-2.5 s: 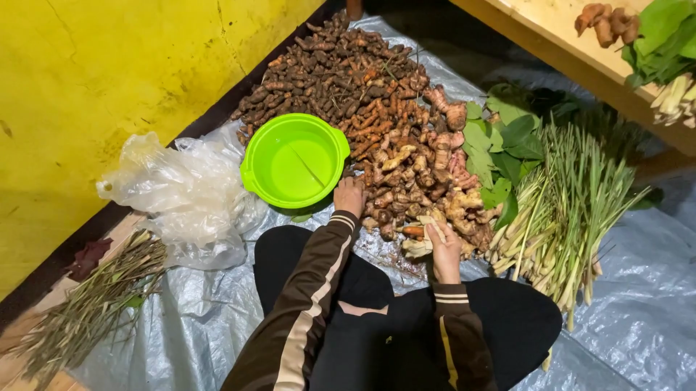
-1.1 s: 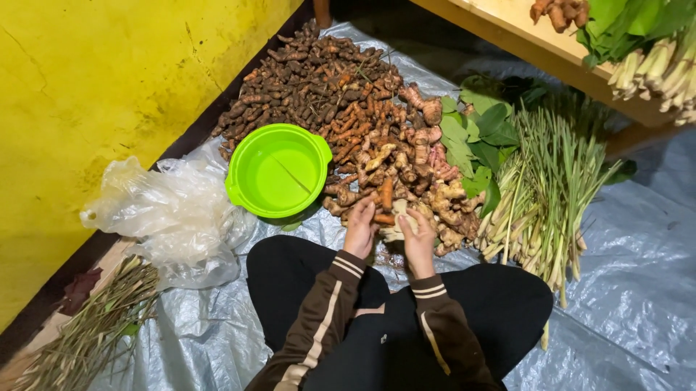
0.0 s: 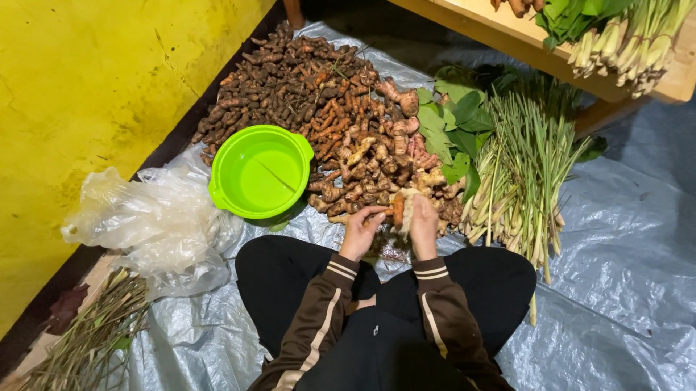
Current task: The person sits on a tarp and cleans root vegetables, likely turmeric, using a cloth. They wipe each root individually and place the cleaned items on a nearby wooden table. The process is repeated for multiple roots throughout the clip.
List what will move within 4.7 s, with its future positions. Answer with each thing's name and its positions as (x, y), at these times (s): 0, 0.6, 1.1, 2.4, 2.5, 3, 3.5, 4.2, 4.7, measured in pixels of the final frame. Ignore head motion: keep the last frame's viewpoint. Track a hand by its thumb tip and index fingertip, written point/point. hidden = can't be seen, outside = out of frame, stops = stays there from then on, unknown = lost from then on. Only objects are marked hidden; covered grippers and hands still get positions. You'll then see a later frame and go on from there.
beige cloth: (410, 209) (400, 199) (398, 209) (395, 218) (396, 212) (390, 218) (378, 217) (385, 207) (378, 226)
handful of orange turmeric roots: (397, 210) (385, 217) (387, 215) (370, 215) (366, 214) (366, 217) (361, 214) (367, 217) (359, 212)
left hand: (384, 212)/(386, 204) (396, 221)/(390, 207) (395, 225)/(387, 214) (371, 201)/(373, 206) (366, 201)/(367, 203) (351, 193)/(363, 194) (353, 198)/(353, 192) (385, 216)/(375, 210) (376, 209)/(369, 213)
right hand: (416, 198)/(411, 194) (405, 197)/(404, 188) (399, 204)/(403, 192) (409, 203)/(406, 198) (406, 204)/(405, 198) (376, 216)/(383, 207) (362, 229)/(370, 211) (403, 206)/(395, 194) (380, 214)/(381, 210)

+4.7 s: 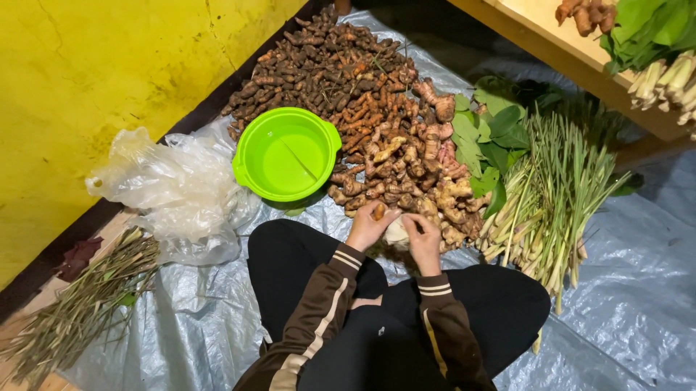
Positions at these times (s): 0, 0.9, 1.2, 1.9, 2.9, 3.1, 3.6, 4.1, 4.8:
beige cloth: (397, 229) (421, 219) (416, 217) (418, 194) (417, 227) (422, 212) (408, 202) (417, 225) (392, 222)
handful of orange turmeric roots: (378, 212) hidden hidden (392, 209) (394, 213) (394, 213) (390, 224) (387, 223) (377, 221)
left hand: (397, 212)/(388, 214) (369, 153)/(354, 139) (359, 153)/(349, 139) (404, 210)/(402, 206) (396, 211)/(399, 207) (393, 209)/(396, 205) (405, 215)/(404, 218) (397, 209)/(400, 207) (382, 195)/(382, 202)
right hand: (401, 217)/(402, 213) (449, 208)/(435, 201) (442, 205)/(431, 198) (419, 197)/(427, 192) (434, 201)/(434, 210) (437, 198)/(435, 208) (414, 202)/(422, 198) (442, 203)/(440, 201) (393, 214)/(395, 211)

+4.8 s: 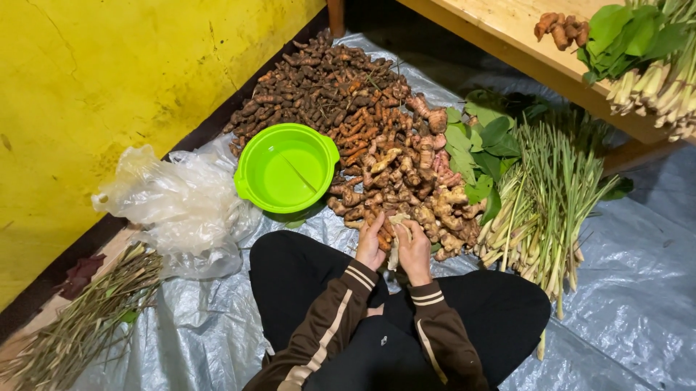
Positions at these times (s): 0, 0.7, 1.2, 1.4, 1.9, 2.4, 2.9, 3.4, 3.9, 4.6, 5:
beige cloth: (397, 234) (397, 239) (410, 256) (413, 251) (429, 219) (426, 191) (466, 111) (482, 112) (474, 128) (408, 213) (391, 236)
handful of orange turmeric roots: (383, 232) (378, 223) (408, 213) (416, 206) (457, 187) (557, 61) (575, 21) (572, 33) (565, 32) (569, 42) (569, 42)
left hand: (386, 207)/(386, 214) (371, 203)/(372, 201) (396, 192)/(408, 195) (402, 191)/(419, 193) (443, 216)/(438, 196) (436, 177)/(435, 173) (472, 109)/(482, 90) (484, 112)/(489, 107) (481, 122)/(483, 114) (396, 197)/(402, 190) (383, 206)/(383, 206)
right hand: (398, 226)/(399, 223) (417, 224)/(411, 225) (402, 221)/(421, 200) (417, 212)/(425, 200) (475, 196)/(473, 189) (556, 55)/(573, 53) (552, 22)/(608, 10) (574, 41)/(580, 31) (547, 48)/(565, 33) (420, 201)/(421, 198) (398, 220)/(397, 216)

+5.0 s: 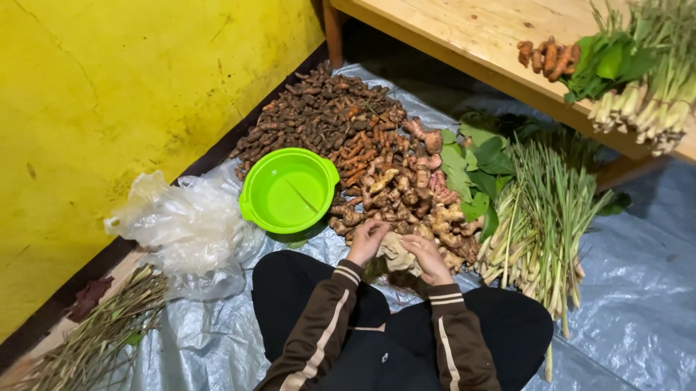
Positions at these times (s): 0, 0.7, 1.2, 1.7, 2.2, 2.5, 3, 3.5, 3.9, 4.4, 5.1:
beige cloth: (397, 252) (411, 238) (415, 239) (419, 260) (407, 253) (418, 239) (420, 243) (425, 241) (415, 243) (406, 237) (413, 242)
handful of orange turmeric roots: hidden hidden hidden hidden (380, 204) (393, 229) (400, 246) (404, 250) (402, 248) (397, 252) (398, 257)
left hand: (388, 222)/(388, 222) (357, 187)/(344, 162) (358, 183)/(351, 171) (360, 188)/(356, 180) (383, 207)/(369, 202) (395, 241)/(387, 228) (404, 257)/(399, 243) (404, 256)/(404, 251) (404, 253)/(409, 250) (406, 260)/(402, 261) (392, 251)/(399, 263)
right hand: (403, 236)/(402, 231) (427, 227)/(422, 225) (430, 226)/(426, 224) (430, 249)/(421, 246) (418, 244)/(411, 240) (424, 242)/(425, 233) (411, 245)/(418, 243) (441, 233)/(433, 231) (426, 238)/(427, 232) (400, 250)/(404, 228) (424, 240)/(418, 238)

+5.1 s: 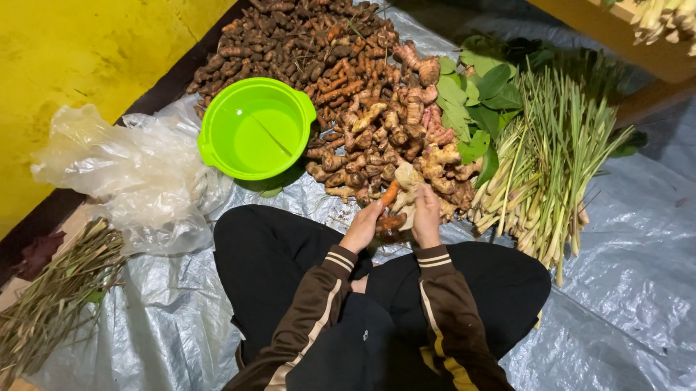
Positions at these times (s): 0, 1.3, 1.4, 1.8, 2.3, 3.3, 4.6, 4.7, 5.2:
beige cloth: (407, 189) (403, 201) (404, 205) (400, 195) (402, 189) (401, 188) (410, 186) (413, 186) (407, 187)
handful of orange turmeric roots: (389, 206) (390, 206) (377, 199) (373, 189) (367, 188) (370, 182) (389, 197) (391, 197) (382, 195)
left hand: (382, 199)/(390, 213) (391, 202)/(398, 202) (372, 190)/(384, 194) (373, 182)/(376, 188) (373, 182)/(371, 178) (380, 186)/(378, 180) (395, 202)/(394, 193) (403, 204)/(401, 197) (397, 194)/(388, 189)
right hand: (420, 186)/(412, 185) (419, 188)/(421, 183) (432, 189)/(433, 184) (410, 194)/(415, 174) (396, 198)/(406, 186) (400, 194)/(410, 182) (410, 192)/(420, 184) (413, 191)/(421, 183) (404, 192)/(416, 180)

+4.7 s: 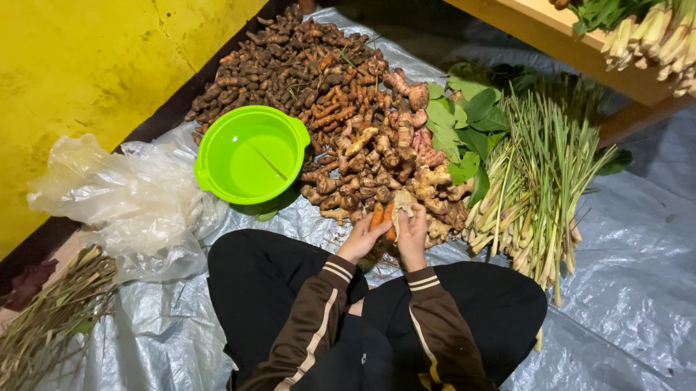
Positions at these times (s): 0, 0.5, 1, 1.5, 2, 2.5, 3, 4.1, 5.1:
beige cloth: (402, 206) (397, 208) (388, 213) (399, 238) (400, 237) (398, 239) (397, 239) (400, 217) (394, 213)
handful of orange turmeric roots: (382, 217) (372, 216) (367, 204) (396, 205) (394, 205) (391, 204) (390, 206) (367, 212) (372, 218)
left hand: (393, 224)/(391, 217) (387, 215)/(378, 210) (384, 202)/(365, 199) (338, 171)/(340, 163) (342, 164)/(341, 164) (339, 163)/(337, 166) (331, 160)/(331, 164) (366, 195)/(362, 210) (392, 217)/(385, 218)
right hand: (403, 211)/(411, 203) (394, 213)/(406, 200) (379, 215)/(382, 204) (407, 210)/(407, 201) (407, 207)/(407, 197) (404, 209)/(405, 198) (403, 210)/(404, 198) (407, 208)/(404, 195) (387, 207)/(392, 202)

